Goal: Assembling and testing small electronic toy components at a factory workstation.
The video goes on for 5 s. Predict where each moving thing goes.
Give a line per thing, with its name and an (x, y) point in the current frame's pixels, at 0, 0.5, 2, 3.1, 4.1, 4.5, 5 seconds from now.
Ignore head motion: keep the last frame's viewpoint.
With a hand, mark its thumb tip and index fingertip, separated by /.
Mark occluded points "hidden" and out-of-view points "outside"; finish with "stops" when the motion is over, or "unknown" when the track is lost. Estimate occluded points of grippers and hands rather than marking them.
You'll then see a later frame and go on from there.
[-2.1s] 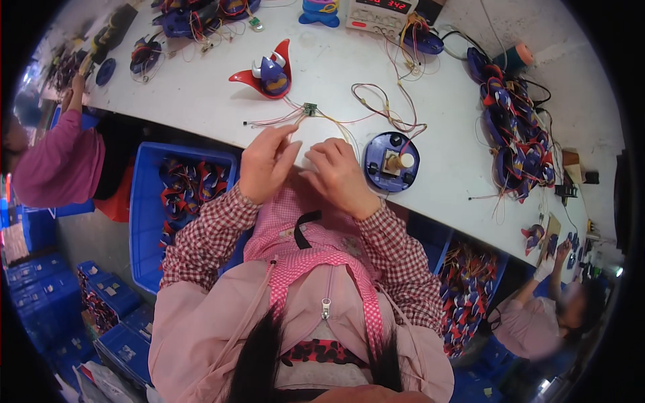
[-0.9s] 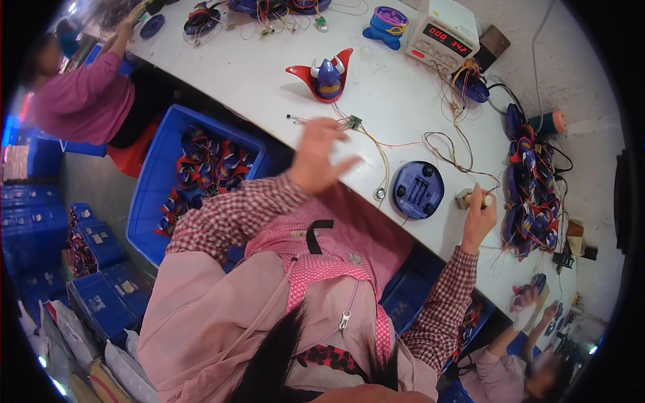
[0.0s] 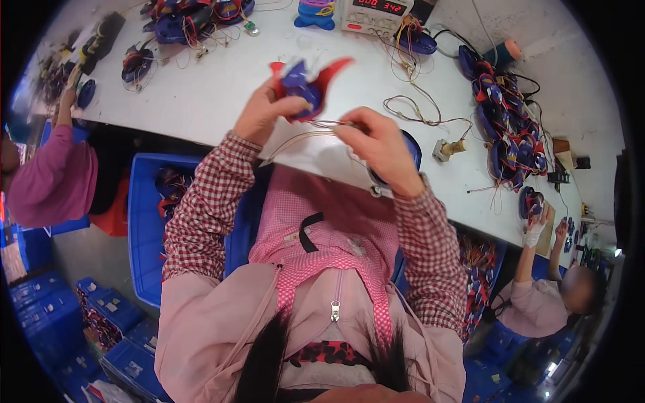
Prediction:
purple horned toy head with red collar: (301, 91) (400, 149) (168, 200) hidden hidden hidden hidden
purple horned toy head with red collar: hidden hidden hidden (496, 167) (375, 148) (226, 111) (281, 61)
round purple toy base: hidden hidden hidden (490, 183) (472, 207) (407, 160) (394, 141)
small green circuit board with wires: hidden hidden hidden hidden (408, 203) (252, 152) (278, 123)
left hand: (303, 97)/(299, 76) (391, 174)/(387, 140) (175, 204)/(165, 202) (482, 191)/(474, 166) (393, 173)/(366, 101) (259, 124)/(212, 88) (302, 78)/(270, 48)
right hand: (339, 131)/(342, 128) (416, 160)/(426, 148) (335, 193)/(333, 186) (491, 186)/(489, 182) (479, 223)/(475, 217) (422, 177)/(416, 175) (434, 165)/(439, 161)

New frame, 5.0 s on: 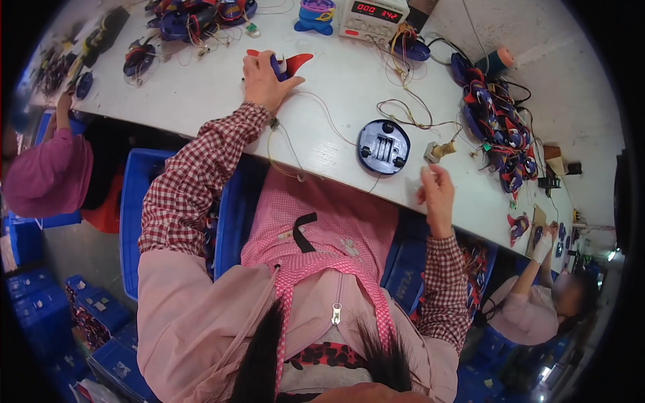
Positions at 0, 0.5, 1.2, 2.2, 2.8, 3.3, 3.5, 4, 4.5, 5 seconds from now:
wired battery test plug with white knob: (438, 151) (449, 139) (394, 153) (387, 155) stops
small green circuit board with wires: (274, 123) (274, 123) (274, 123) hidden (279, 124) (284, 129) (282, 129) (295, 124) (299, 123) (301, 121)
left hand: (298, 85)/(270, 55) (335, 108)/(323, 88) (369, 129)/(367, 127) (296, 123)/(302, 111) (279, 130)/(281, 121) (233, 138)/(226, 123) (236, 169)/(228, 157) (259, 181)/(267, 189) (277, 184)/(279, 190) (278, 182)/(281, 190)
right hand: (422, 170)/(427, 167) (448, 133)/(445, 132) (391, 155)/(398, 147) (396, 161)/(401, 157) (274, 195)/(282, 183) (274, 184)/(271, 182) (277, 192)/(273, 193) (288, 198)/(285, 196) (290, 191)/(292, 181) (290, 187)/(294, 180)

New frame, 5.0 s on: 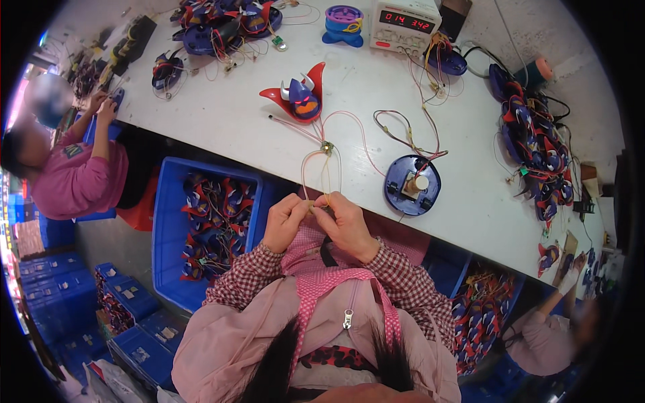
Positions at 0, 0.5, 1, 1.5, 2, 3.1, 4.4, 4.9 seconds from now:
wired battery test plug with white knob: (415, 184) (415, 184) (415, 184) (415, 184) (415, 184) (416, 185) (465, 180) (465, 180)
purple horned toy head with red collar: (301, 99) (301, 99) (301, 99) (301, 99) (301, 99) (301, 99) (298, 95) (362, 155)
round purple toy base: (412, 185) (412, 185) (412, 185) (412, 185) (412, 185) (421, 179) (400, 198) (400, 198)
small green circuit board with wires: (326, 147) (326, 147) (325, 148) (325, 148) (325, 149) (309, 156) (303, 154) hidden
left hand: (305, 204)/(308, 212) (306, 203)/(308, 215) (307, 201)/(310, 213) (307, 201)/(311, 213) (305, 199)/(309, 215) (407, 208)/(409, 151) (313, 112)/(278, 96) (363, 173)/(363, 136)

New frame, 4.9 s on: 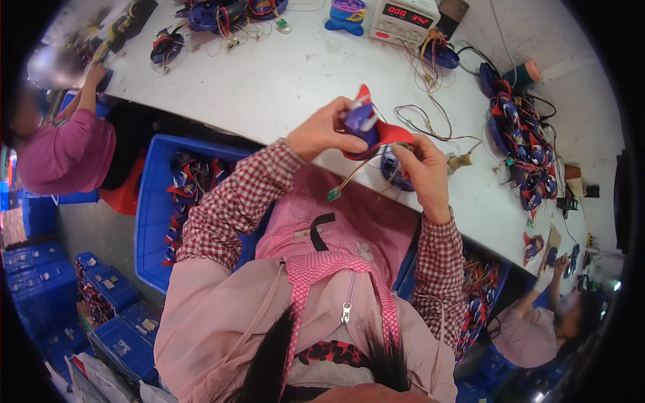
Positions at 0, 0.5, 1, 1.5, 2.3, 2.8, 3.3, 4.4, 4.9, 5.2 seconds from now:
purple horned toy head with red collar: (364, 126) (409, 149) (359, 152) (249, 108) (164, 63) (181, 47) stops
round purple toy base: (398, 169) (419, 162) (371, 127) (272, 103) (184, 70) (187, 58) (173, 56) stops
round purple toy base: hidden hidden hidden hidden hidden hidden (507, 87) (493, 80) (485, 84) (504, 82)
left hand: (363, 145)/(362, 113) (405, 172)/(389, 135) (367, 185)/(354, 123) (240, 112)/(258, 95) (174, 63)/(168, 61) (188, 49)/(170, 58) (219, 56)/(214, 45) (469, 77)/(480, 75) (456, 83)/(464, 82) (470, 85)/(479, 85)
right hand: (395, 149)/(396, 143) (422, 162)/(427, 151) (391, 152)/(403, 139) (338, 140)/(345, 125) (343, 157)/(345, 150) (340, 161)/(341, 157) (409, 188)/(412, 184) (481, 144)/(493, 135) (487, 147)/(494, 142) (491, 147)/(497, 144)

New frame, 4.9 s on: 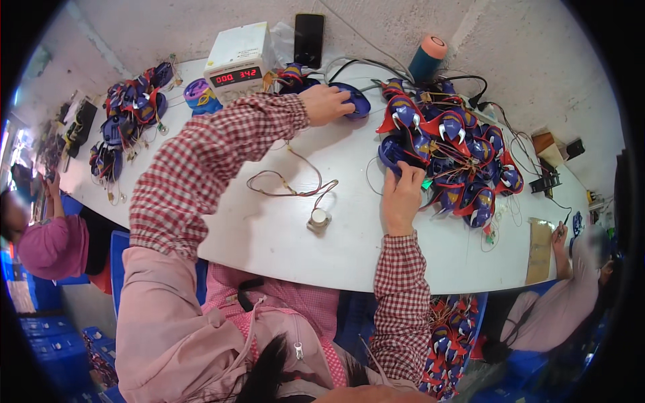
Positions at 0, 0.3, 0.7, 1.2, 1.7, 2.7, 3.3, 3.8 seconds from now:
purple horned toy head with red collar: (394, 92) (394, 92) (301, 141) (281, 158) (281, 158) (231, 76) (154, 104) (197, 145)
round purple toy base: (351, 102) (325, 95) (264, 48) (269, 131) (349, 60) (426, 35) (276, 150) (276, 198)
small green circuit board with wires: hidden hidden hidden hidden hidden hidden (182, 140) (155, 205)
left hand: (336, 114)/(345, 107) (320, 116)/(329, 110) (251, 85)/(248, 77) (273, 136)/(281, 133) (281, 153)/(292, 125) (214, 53)/(222, 49) (115, 99)/(124, 87) (180, 133)/(185, 133)
right hand: (391, 173)/(400, 163) (397, 170)/(406, 163) (399, 169)/(408, 161) (331, 146)/(348, 99) (347, 84)/(373, 66) (412, 42)/(432, 40) (305, 161)/(309, 145) (293, 220)/(281, 205)

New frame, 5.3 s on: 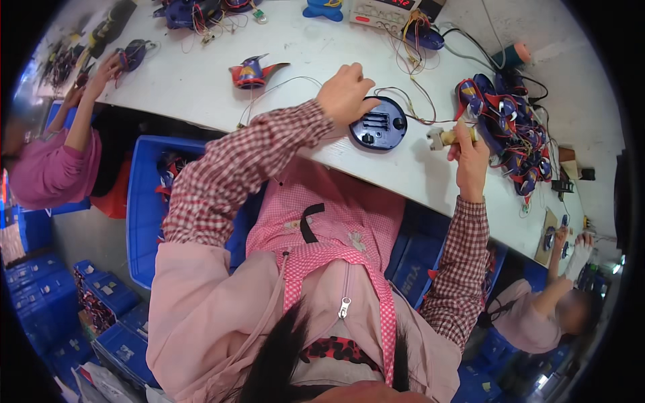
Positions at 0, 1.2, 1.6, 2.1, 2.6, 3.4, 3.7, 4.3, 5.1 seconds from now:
wired battery test plug with white knob: (450, 137) (365, 133) (374, 126) (394, 122) stops
small green circuit board with wires: (242, 127) (242, 127) (242, 127) (275, 118) (283, 117) (291, 105) (295, 104) (292, 107) (287, 110)
left hand: (377, 100)/(376, 82) (354, 119)/(352, 106) (351, 123)/(346, 109) (273, 123)/(271, 113) (281, 121)/(275, 117) (277, 169)/(279, 161) (274, 162)/(289, 160) (286, 164)/(293, 160) (287, 119)/(281, 103)
right hand: (459, 127)/(454, 127) (369, 134)/(374, 126) (376, 124)/(382, 120) (347, 191)/(352, 177) (280, 167)/(285, 150) (293, 161)/(287, 166) (302, 159)/(299, 166) (312, 167)/(307, 166) (321, 167)/(317, 160)

